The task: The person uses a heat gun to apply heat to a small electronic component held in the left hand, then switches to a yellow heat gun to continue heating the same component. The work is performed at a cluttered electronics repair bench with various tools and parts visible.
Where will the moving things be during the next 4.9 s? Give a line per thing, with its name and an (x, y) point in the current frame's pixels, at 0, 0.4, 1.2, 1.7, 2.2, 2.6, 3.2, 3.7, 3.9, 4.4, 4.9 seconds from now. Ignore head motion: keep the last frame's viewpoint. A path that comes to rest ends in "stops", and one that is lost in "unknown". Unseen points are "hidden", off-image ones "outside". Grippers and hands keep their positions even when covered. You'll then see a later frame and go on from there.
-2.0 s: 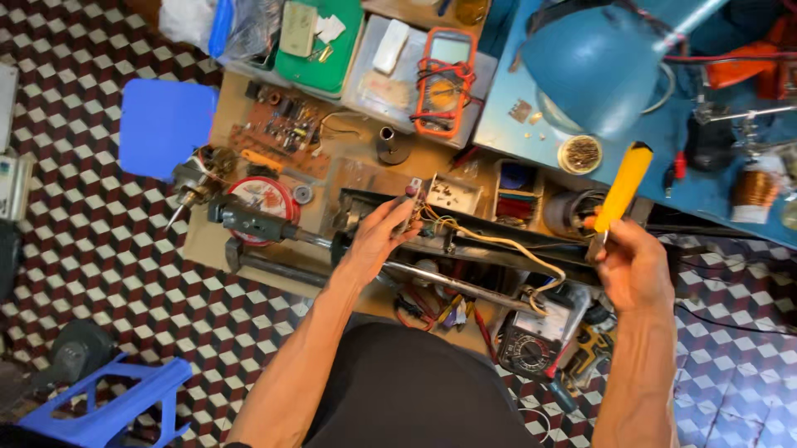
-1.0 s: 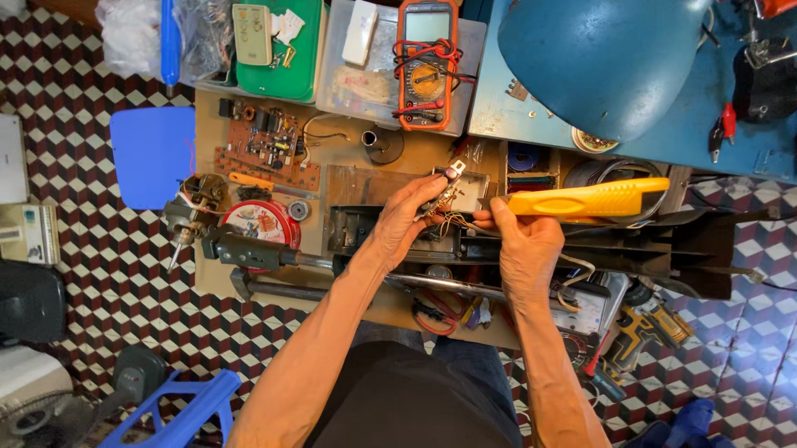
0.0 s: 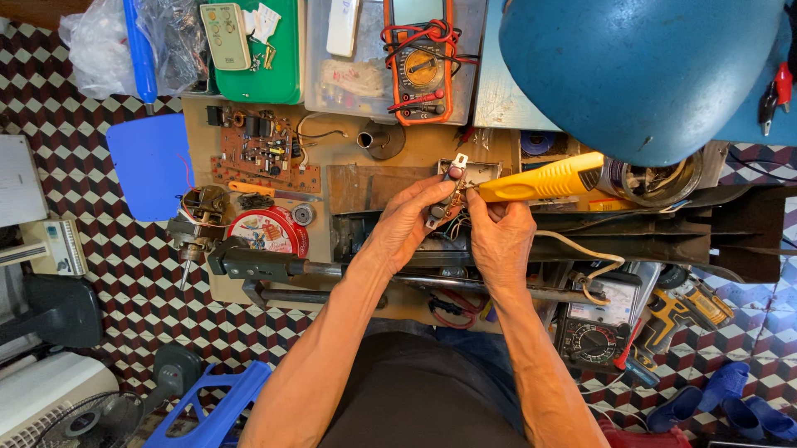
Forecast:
yellow utility knife: (537, 182) (515, 182) (507, 183) (515, 177) (511, 177) (517, 176) (520, 179) (512, 180) stops

